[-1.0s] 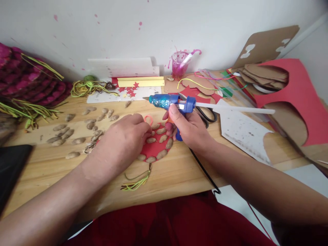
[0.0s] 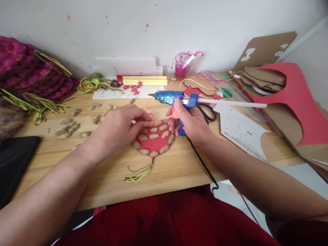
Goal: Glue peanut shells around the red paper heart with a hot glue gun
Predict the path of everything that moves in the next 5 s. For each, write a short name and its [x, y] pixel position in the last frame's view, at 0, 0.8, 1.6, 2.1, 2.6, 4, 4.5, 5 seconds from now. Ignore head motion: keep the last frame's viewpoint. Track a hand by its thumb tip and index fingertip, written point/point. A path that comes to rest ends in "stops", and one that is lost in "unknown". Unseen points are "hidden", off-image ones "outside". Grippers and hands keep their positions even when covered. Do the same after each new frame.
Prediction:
left hand: [146, 121]/[150, 123] [154, 125]/[151, 127] [151, 125]/[152, 121] [151, 126]/[152, 123] [152, 126]/[153, 127] [146, 136]/[156, 135] [154, 139]/[156, 137] [157, 139]/[155, 136]

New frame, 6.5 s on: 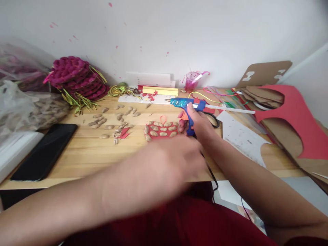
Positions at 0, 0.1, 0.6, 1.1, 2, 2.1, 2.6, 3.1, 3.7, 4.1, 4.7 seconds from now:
blue hot glue gun: [187, 104] [187, 105] [184, 106] [184, 107] [193, 106] [192, 107] [188, 113] stops
peanut shell half: [163, 134] [163, 134] [163, 135] [164, 135] [154, 109] stops
left hand: [187, 157]/[190, 164] [166, 134]/[168, 138] [161, 131]/[164, 133] [163, 132]/[166, 134] [156, 110]/[152, 114] stops
right hand: [186, 101]/[182, 119] [187, 101]/[180, 118] [185, 102]/[178, 120] [186, 102]/[177, 120] [194, 107]/[182, 120] [192, 111]/[182, 122] [185, 117]/[178, 127] stops

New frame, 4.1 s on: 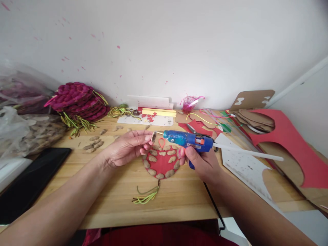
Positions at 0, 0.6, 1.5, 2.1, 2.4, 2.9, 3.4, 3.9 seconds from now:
right hand: [185, 146]/[180, 155] [186, 146]/[180, 154] [185, 144]/[182, 156] [183, 151]/[181, 161] stops

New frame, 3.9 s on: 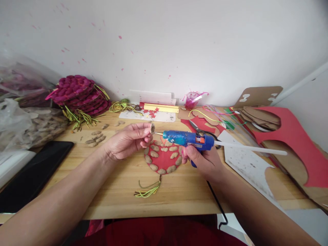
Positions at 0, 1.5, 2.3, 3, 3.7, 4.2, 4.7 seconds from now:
blue hot glue gun: [187, 139] [184, 132] [183, 132] [183, 132] [184, 131] [184, 131] [192, 127]
peanut shell half: [153, 128] hidden hidden [166, 155] stops
left hand: [152, 133]/[150, 134] [167, 157]/[169, 159] [168, 157]/[170, 159] [163, 149]/[170, 152] [163, 150]/[167, 153] [163, 151]/[164, 156] [158, 151]/[166, 148]
right hand: [186, 146]/[183, 158] [181, 133]/[179, 146] [181, 134]/[180, 147] [181, 133]/[179, 147] [181, 131]/[179, 146] [181, 130]/[179, 144] [192, 122]/[184, 138]

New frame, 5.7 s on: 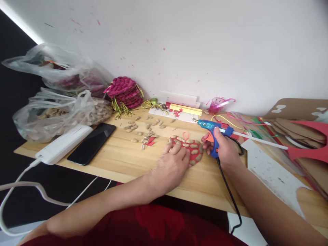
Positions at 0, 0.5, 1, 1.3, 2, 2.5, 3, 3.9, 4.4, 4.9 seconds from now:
left hand: [189, 164]/[187, 156] [191, 165]/[188, 158] [189, 164]/[187, 158] [187, 163]/[187, 159] [187, 161]/[191, 157] [182, 157]/[188, 150] [183, 159]/[187, 152] [175, 126]/[174, 128] [171, 128]/[171, 131] [149, 129]/[151, 131]
right hand: [214, 126]/[207, 139] [213, 126]/[207, 139] [214, 126]/[208, 139] [215, 126]/[208, 139] [214, 126]/[208, 137] [215, 125]/[206, 139] [213, 125]/[207, 139] [219, 122]/[209, 135] [218, 123]/[208, 137] [214, 124]/[209, 137]

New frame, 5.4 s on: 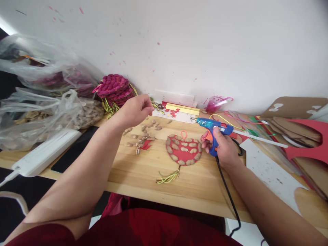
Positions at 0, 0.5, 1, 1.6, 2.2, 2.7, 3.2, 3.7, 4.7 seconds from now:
left hand: [151, 110]/[149, 112] [150, 105]/[144, 107] [141, 103]/[134, 102] [129, 110]/[133, 111] [149, 124]/[150, 125] [147, 120]/[148, 121] [155, 123]/[155, 124] [157, 123]/[155, 124] [176, 145]/[175, 148]

